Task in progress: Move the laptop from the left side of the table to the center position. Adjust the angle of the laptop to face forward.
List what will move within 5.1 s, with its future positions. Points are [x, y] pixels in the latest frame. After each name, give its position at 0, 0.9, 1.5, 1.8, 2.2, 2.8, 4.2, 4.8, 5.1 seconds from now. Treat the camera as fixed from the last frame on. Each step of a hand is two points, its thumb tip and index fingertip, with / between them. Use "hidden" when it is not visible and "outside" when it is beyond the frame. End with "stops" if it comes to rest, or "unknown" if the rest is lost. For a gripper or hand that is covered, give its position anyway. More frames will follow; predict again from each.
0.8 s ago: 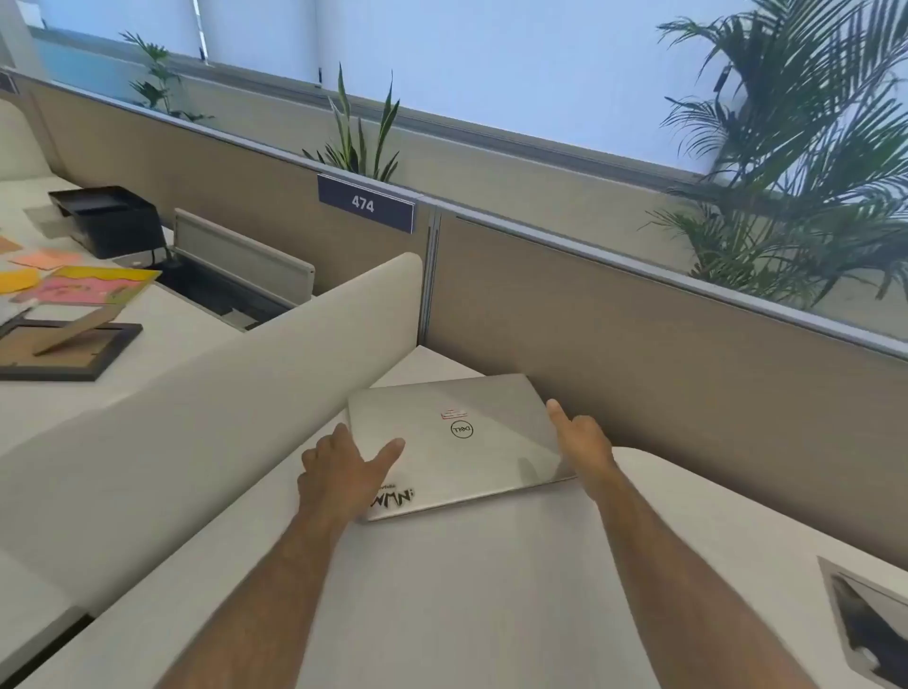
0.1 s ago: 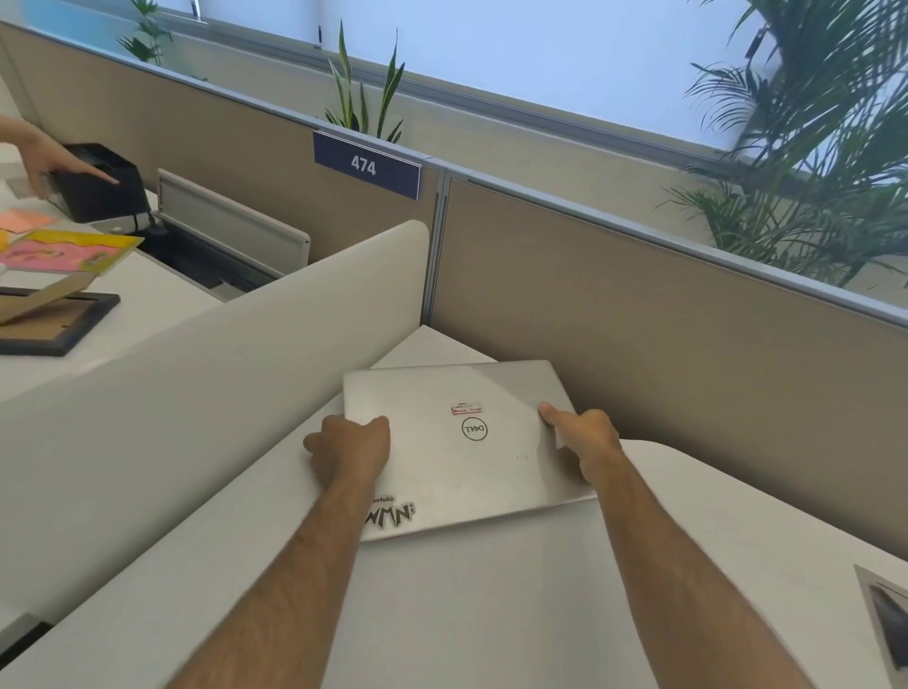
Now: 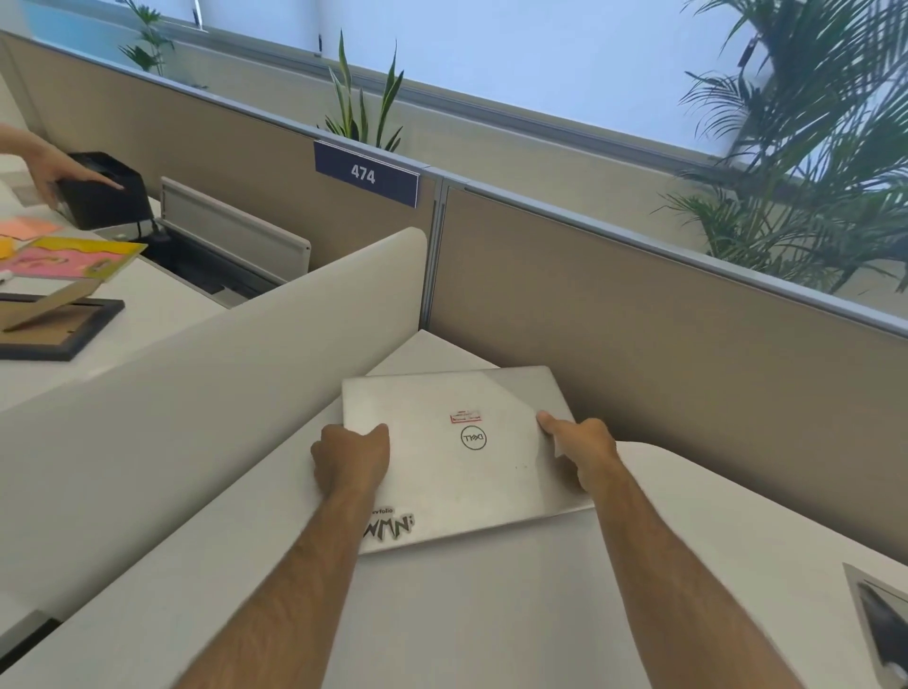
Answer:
silver Dell laptop: [463, 453] [568, 651] outside outside outside outside outside outside outside
left hand: [379, 431]/[361, 440] [447, 592]/[406, 620] outside outside outside outside outside outside outside
right hand: [539, 414]/[560, 440] [691, 584]/[725, 613] outside outside outside outside outside outside outside

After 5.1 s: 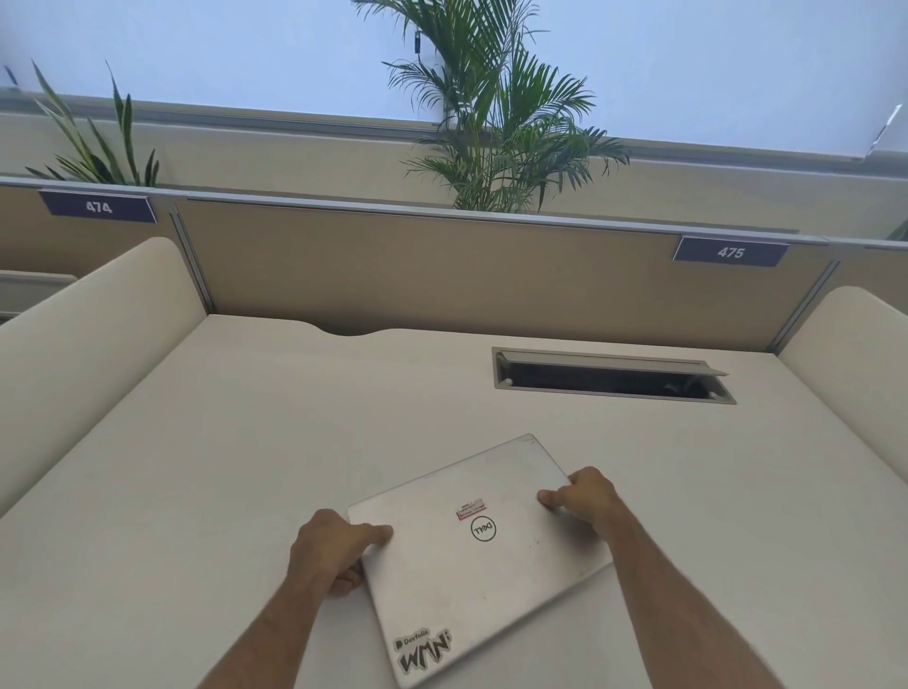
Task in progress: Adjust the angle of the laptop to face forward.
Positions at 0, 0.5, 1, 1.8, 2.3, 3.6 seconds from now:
silver Dell laptop: [475, 550] [478, 535] [477, 519] [477, 487] [479, 459] [477, 458]
left hand: [392, 538]/[357, 556] [390, 530]/[368, 534] [393, 515]/[387, 500] [399, 483]/[393, 463] [405, 454]/[401, 437] [458, 430]/[431, 394]
right hand: [541, 500]/[562, 504] [544, 500]/[578, 504] [546, 503]/[582, 516] [543, 476]/[577, 489] [541, 451]/[572, 465] [500, 426]/[534, 399]

